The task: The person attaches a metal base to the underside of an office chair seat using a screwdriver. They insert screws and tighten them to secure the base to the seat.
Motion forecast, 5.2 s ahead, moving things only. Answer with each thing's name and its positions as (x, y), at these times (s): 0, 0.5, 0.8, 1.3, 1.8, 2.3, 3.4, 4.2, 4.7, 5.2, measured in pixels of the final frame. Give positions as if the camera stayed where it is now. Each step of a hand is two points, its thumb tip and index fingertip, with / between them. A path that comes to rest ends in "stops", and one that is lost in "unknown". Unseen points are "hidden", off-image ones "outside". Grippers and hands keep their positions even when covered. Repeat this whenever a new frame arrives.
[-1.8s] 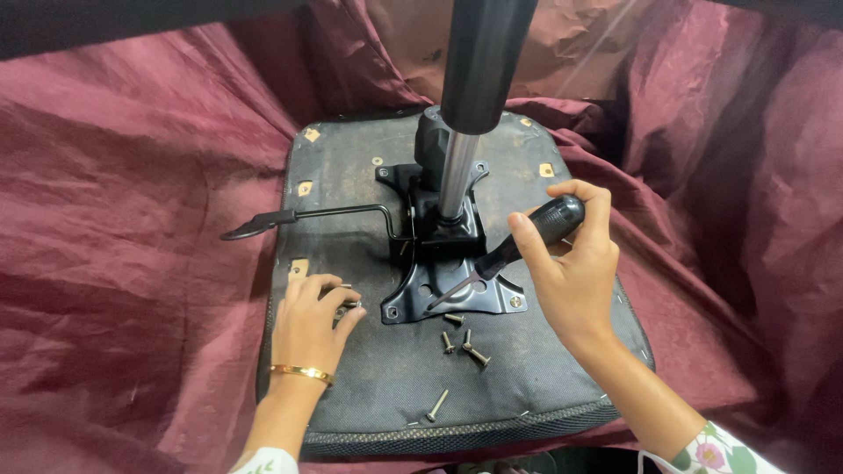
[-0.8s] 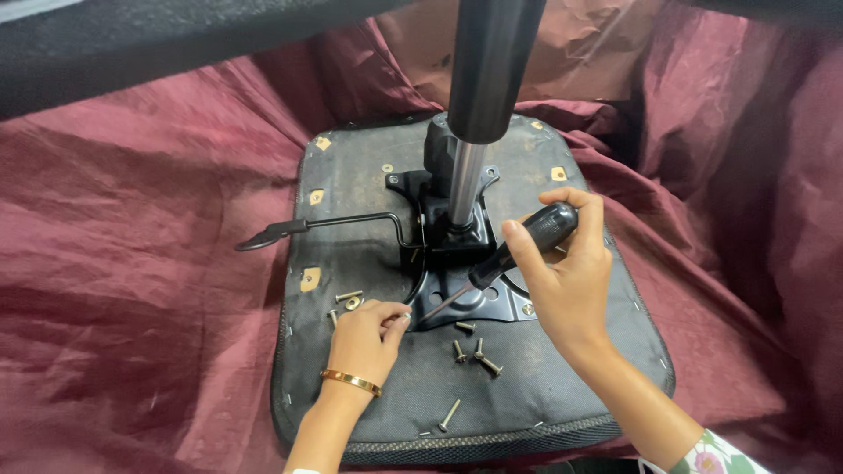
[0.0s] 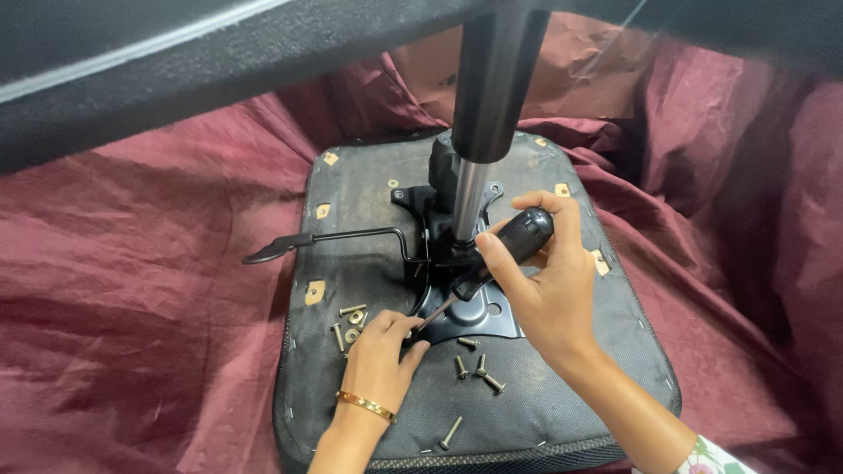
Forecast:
black-handled screwdriver: (482, 271) (491, 274) (527, 281) (522, 317) (516, 324) (517, 317) (526, 316) stops
long silver screw: (411, 332) (410, 323) (371, 315) (386, 310) stops
left hand: (423, 344)/(417, 323) (408, 327)/(413, 318) (370, 312)/(366, 301) (363, 331)/(356, 325) (331, 316)/(322, 302) (370, 343)/(349, 310) (454, 352)/(449, 344) (416, 335)/(404, 344) (419, 323)/(402, 335) (416, 325)/(408, 333)
right hand: (485, 239)/(518, 210) (501, 242)/(532, 213) (560, 250)/(591, 241) (571, 296)/(599, 299) (562, 298)/(589, 299) (561, 293)/(586, 296) (573, 294)/(598, 303) stops

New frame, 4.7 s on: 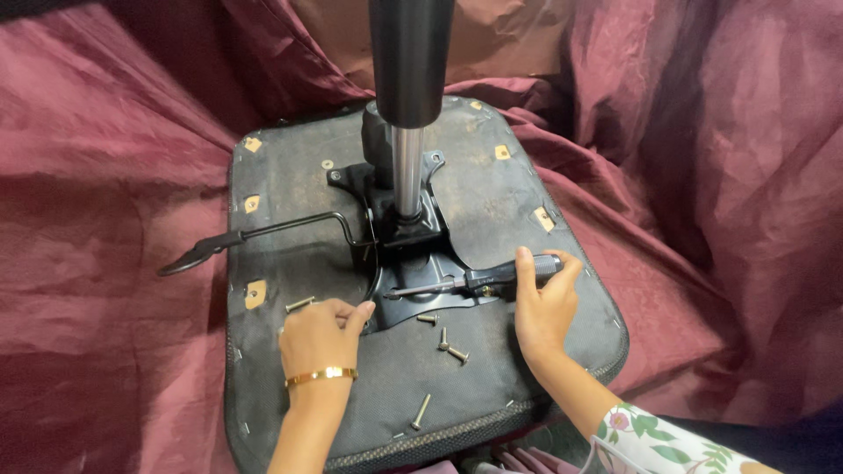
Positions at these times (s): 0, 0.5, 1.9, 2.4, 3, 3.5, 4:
left hand: (369, 305)/(354, 320) (367, 307)/(360, 317) (364, 316)/(360, 311) (364, 315)/(361, 306) (368, 311)/(364, 307) (382, 317)/(368, 304) (375, 317)/(376, 300)

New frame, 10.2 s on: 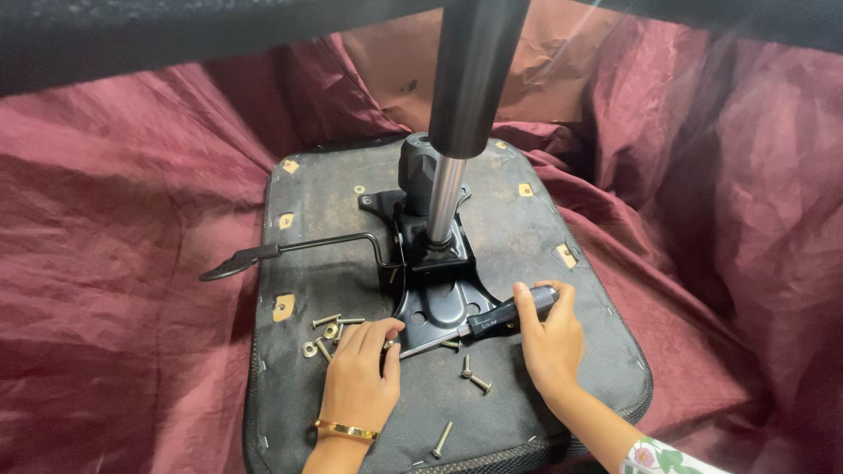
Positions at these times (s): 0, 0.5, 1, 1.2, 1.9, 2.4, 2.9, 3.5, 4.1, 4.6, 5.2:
black-handled screwdriver: (479, 324) (479, 323) (480, 323) (480, 323) (481, 325) (486, 312) (448, 295) (431, 295) (385, 298) (396, 289) (395, 286)
right hand: (521, 288)/(543, 289) (522, 289)/(543, 289) (522, 288)/(544, 288) (523, 287)/(546, 289) (524, 292)/(544, 294) (522, 282)/(551, 265) (456, 265)/(500, 229) (421, 278)/(462, 230) (351, 309)/(368, 263) (367, 293)/(389, 242) (365, 297)/(386, 247)

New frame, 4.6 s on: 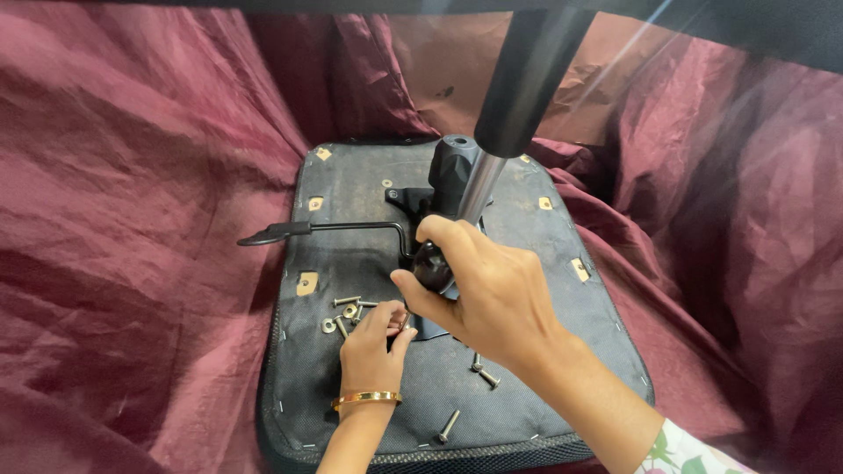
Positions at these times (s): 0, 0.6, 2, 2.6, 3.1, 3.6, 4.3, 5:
black-handled screwdriver: (427, 276) (425, 274) (441, 265) (426, 248) (404, 254) (408, 247) (431, 259) (433, 256)
right hand: (398, 277)/(425, 233) (395, 281)/(422, 237) (416, 263)/(447, 221) (389, 248)/(414, 217) (380, 261)/(389, 212) (393, 254)/(392, 197) (397, 247)/(427, 229) (404, 250)/(435, 224)

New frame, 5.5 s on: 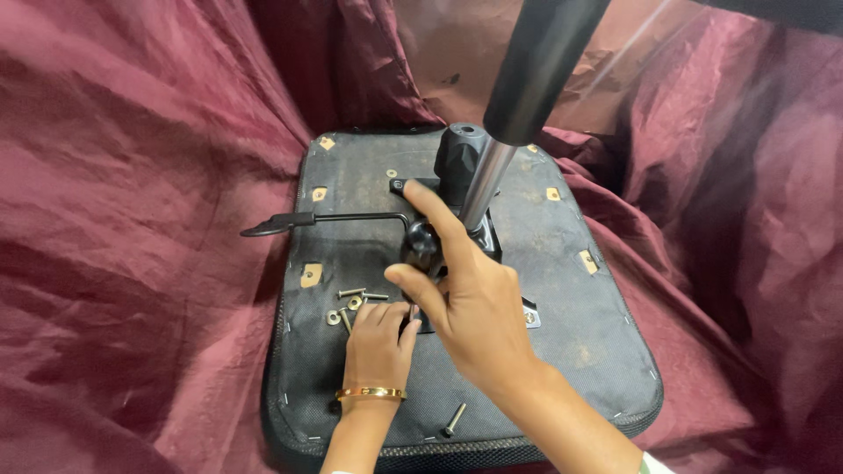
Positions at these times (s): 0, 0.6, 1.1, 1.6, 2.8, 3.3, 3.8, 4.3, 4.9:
black-handled screwdriver: (420, 257) (428, 261) (424, 265) (418, 266) (478, 268) (576, 300) (546, 303) (563, 302) (603, 328)
right hand: (387, 273)/(418, 194) (422, 259)/(425, 196) (402, 253)/(412, 195) (413, 244)/(414, 189) (508, 236)/(538, 205) (634, 322)/(643, 329) (565, 326)/(594, 324) (603, 329)/(611, 329) (678, 346)/(689, 345)

